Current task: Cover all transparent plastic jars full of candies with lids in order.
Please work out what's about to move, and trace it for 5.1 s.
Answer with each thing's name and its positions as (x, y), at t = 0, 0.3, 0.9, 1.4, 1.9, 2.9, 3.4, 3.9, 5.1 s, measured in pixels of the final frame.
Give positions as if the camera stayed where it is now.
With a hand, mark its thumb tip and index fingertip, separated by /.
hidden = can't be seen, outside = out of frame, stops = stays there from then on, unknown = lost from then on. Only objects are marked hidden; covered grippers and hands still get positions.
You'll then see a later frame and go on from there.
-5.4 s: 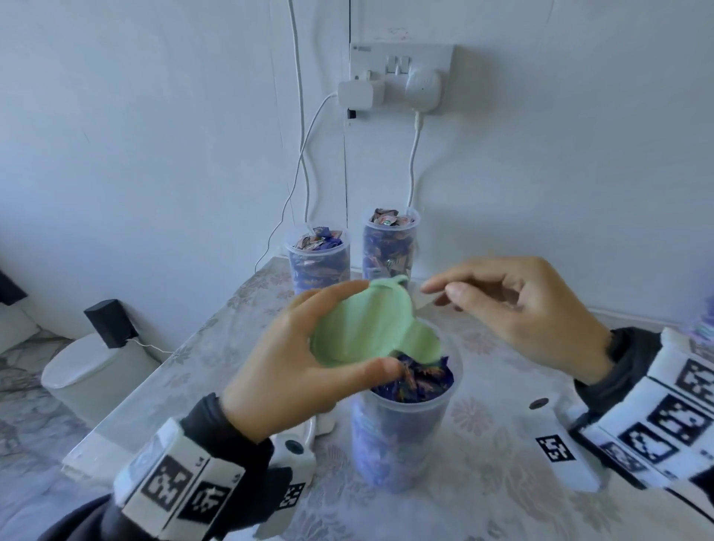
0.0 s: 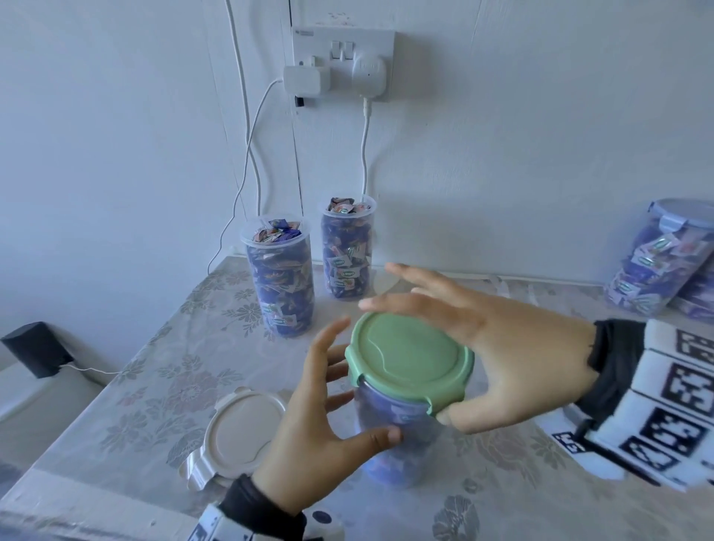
transparent plastic jar of candies: (399, 422) (405, 407) (580, 382) (622, 309) (594, 263) stops
transparent plastic jar of candies: (281, 281) (281, 281) (281, 281) (281, 281) (281, 281) (281, 281) (281, 281) (282, 283) (353, 375)
green plastic lid: (409, 355) (417, 340) (619, 320) (656, 257) (621, 217) (615, 209) stops
left hand: (407, 439)/(359, 324) (419, 436)/(389, 330) (611, 391)/(602, 305) (666, 311)/(651, 250) (632, 258)/(616, 213) (587, 254)/(576, 225) (354, 269)/(305, 251) (297, 244)/(240, 219) (349, 388)/(315, 289)
right hand: (428, 428)/(363, 300) (452, 410)/(440, 291) (694, 365)/(669, 280) (713, 304)/outside (678, 250)/(673, 217) (643, 260)/(640, 254) (411, 269)/(416, 259) (296, 235)/(300, 209) (364, 371)/(345, 271)

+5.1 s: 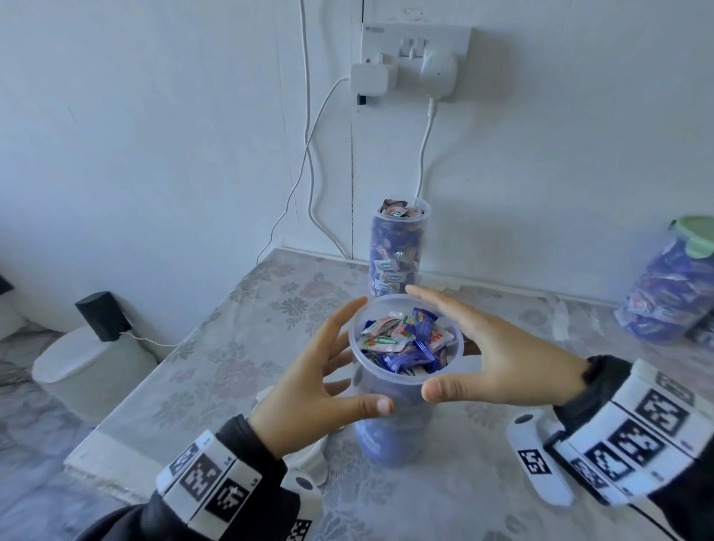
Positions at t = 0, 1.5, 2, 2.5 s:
beige plastic lid: (303, 448) (360, 270) (359, 260) (360, 266)
left hand: (400, 408)/(369, 297) (381, 306)/(379, 240) (378, 292)/(376, 230) (377, 302)/(359, 240)
right hand: (417, 392)/(401, 281) (440, 321)/(423, 293) (387, 359)/(367, 347) (398, 339)/(382, 333)

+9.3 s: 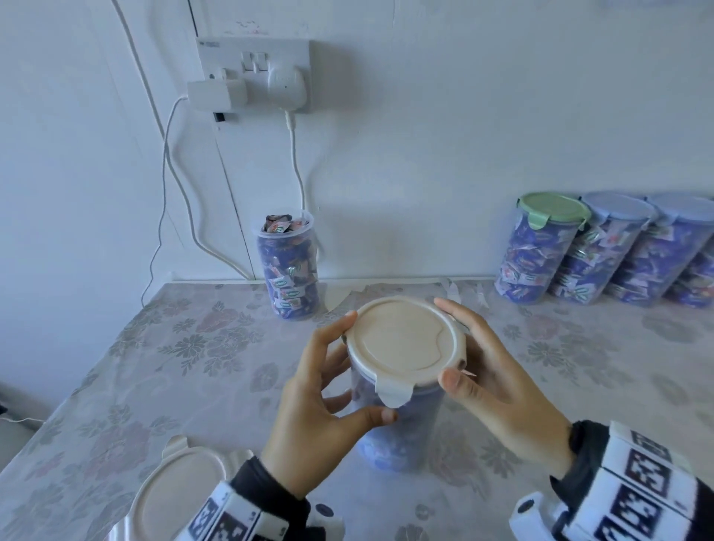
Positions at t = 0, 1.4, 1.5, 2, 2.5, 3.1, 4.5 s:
transparent plastic jar of candies: (399, 404) (482, 249) (481, 249) (474, 249) stops
transparent plastic jar of candies: (289, 269) (289, 269) (289, 269) (289, 269) (289, 269) (301, 272) (343, 401)
beige plastic lid: (405, 339) (487, 210) (486, 209) stops
left hand: (400, 423)/(364, 325) (488, 247)/(462, 207) (488, 247)/(462, 206) (469, 248)/(439, 200) (300, 231)/(250, 214) (308, 239)/(270, 216) (304, 446)/(261, 378)
right hand: (442, 376)/(435, 300) (522, 233)/(519, 204) (518, 234)/(516, 206) (512, 240)/(506, 221) (320, 230)/(322, 207) (308, 234)/(310, 210) (386, 383)/(360, 317)

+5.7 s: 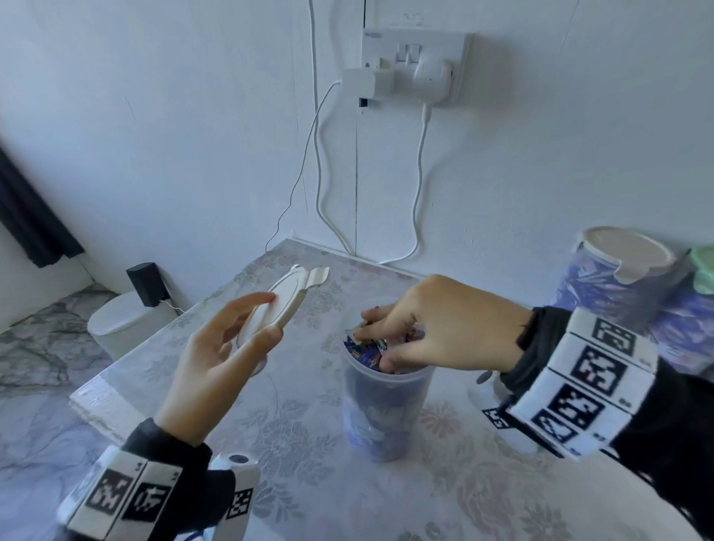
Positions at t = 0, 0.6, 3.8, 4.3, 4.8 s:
transparent plastic jar of candies: (385, 396) (385, 396) (370, 406) (389, 418) (387, 416)
beige plastic lid: (271, 317) (332, 282) (365, 341) (378, 349) (391, 357)
left hand: (275, 339)/(284, 299) (337, 317)/(334, 262) (361, 445)/(360, 325) (367, 423)/(381, 343) (367, 426)/(381, 332)
right hand: (376, 358)/(352, 337) (376, 339)/(364, 324) (305, 369)/(374, 321) unknown

